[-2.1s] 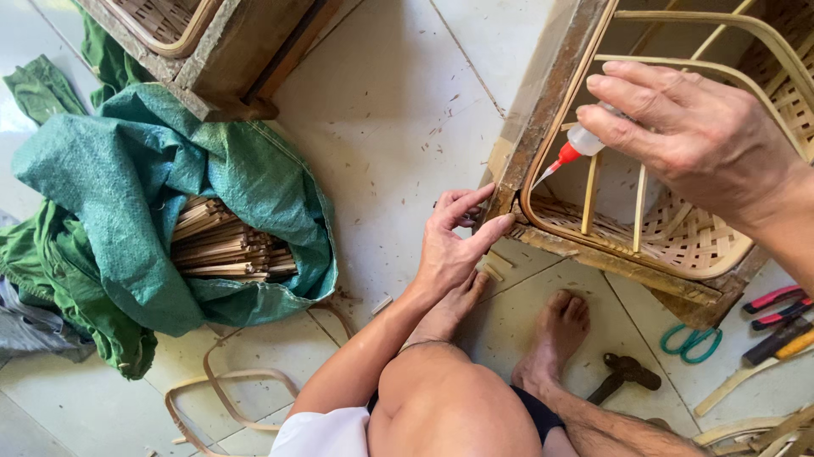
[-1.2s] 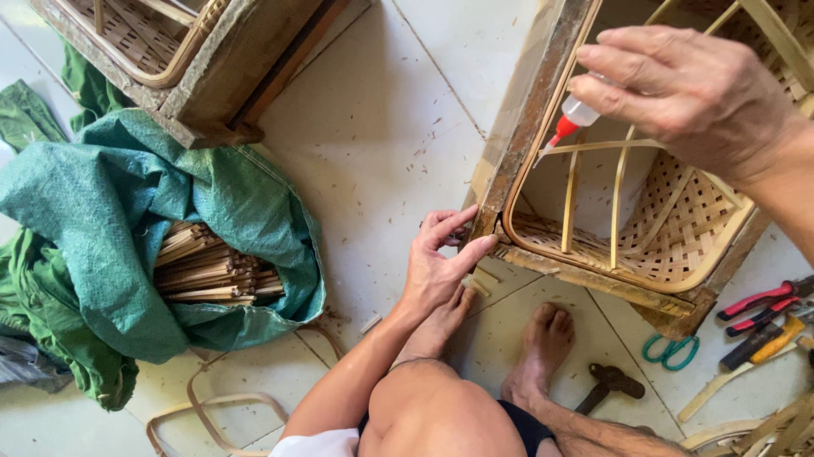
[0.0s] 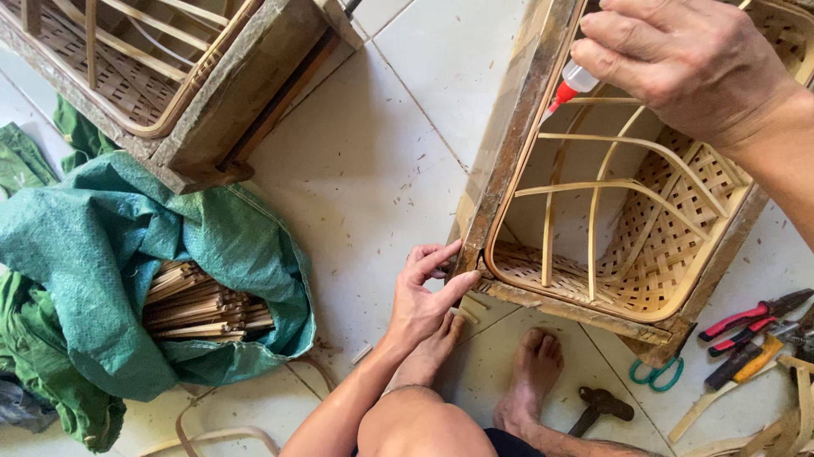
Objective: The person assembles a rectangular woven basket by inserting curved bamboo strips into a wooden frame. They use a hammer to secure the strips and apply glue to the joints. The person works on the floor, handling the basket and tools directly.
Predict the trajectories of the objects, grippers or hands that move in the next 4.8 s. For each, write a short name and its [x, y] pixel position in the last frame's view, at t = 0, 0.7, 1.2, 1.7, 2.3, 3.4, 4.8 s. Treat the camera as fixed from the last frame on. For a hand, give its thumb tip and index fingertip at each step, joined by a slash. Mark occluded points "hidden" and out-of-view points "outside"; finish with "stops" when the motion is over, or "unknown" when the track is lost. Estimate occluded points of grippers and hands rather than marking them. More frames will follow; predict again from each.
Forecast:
small glue bottle with red cap: [577, 77] outside outside outside outside [556, 178] [584, 331]
left hand: [473, 280]/[459, 243] [467, 284]/[456, 246] [460, 284]/[450, 246] [458, 287]/[449, 249] [456, 284]/[447, 245] [469, 258]/[460, 230] [468, 296]/[451, 246]
right hand: [610, 52]/[588, 39] outside outside unknown

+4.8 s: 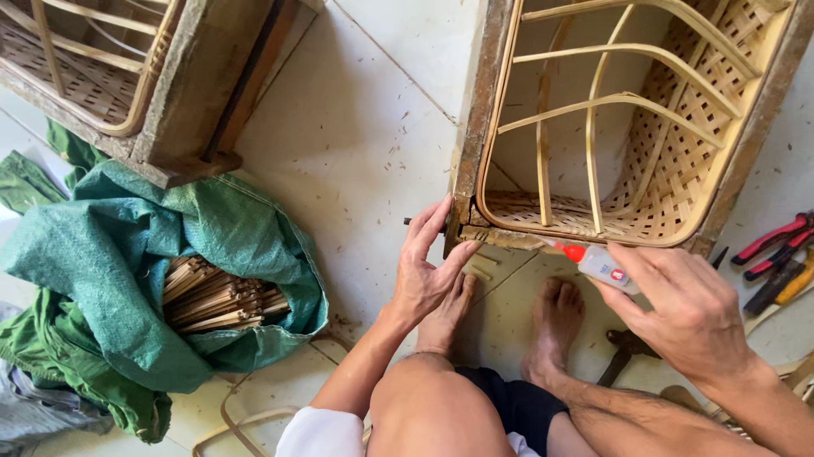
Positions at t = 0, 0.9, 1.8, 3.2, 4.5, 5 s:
small glue bottle with red cap: [600, 264] [670, 278] [680, 266] [762, 118] outside outside
left hand: [474, 246]/[448, 197] [449, 306]/[442, 284] [452, 307]/[446, 292] [455, 311]/[448, 296] [459, 310]/[451, 294] [461, 307]/[455, 293]
right hand: [608, 286]/[617, 246] [686, 297]/[697, 266] [681, 275]/[670, 272] [768, 118]/[747, 135] outside outside

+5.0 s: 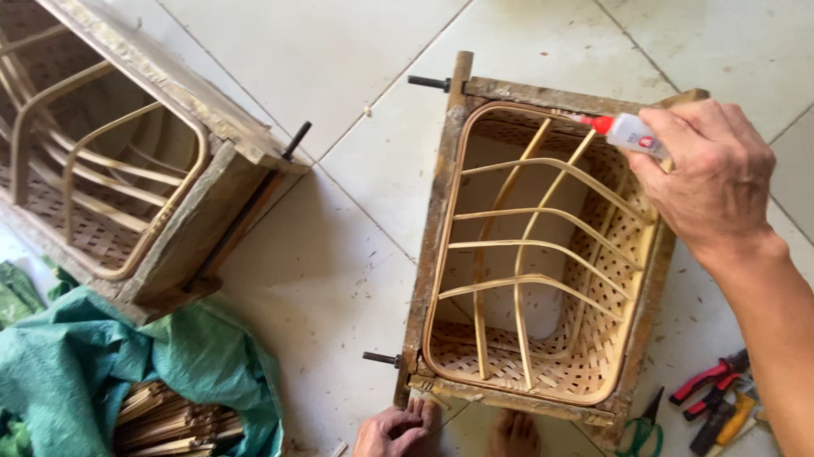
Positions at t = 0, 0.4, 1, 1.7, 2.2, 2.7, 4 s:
small glue bottle with red cap: [630, 133] [612, 127] [731, 279] [498, 196] [479, 168] [458, 226] [720, 322]
left hand: [424, 432]/[419, 415] [426, 433]/[421, 416] [346, 239]/[359, 234] [408, 212]/[430, 196] [420, 210]/[437, 193] [420, 203]/[441, 188] [420, 77]/[444, 91]
right hand: [629, 146]/[648, 121] [614, 138]/[631, 115] [716, 256]/[730, 254] [512, 188]/[494, 180] [491, 168]/[470, 154] [470, 212]/[443, 204] [706, 315]/[721, 310]

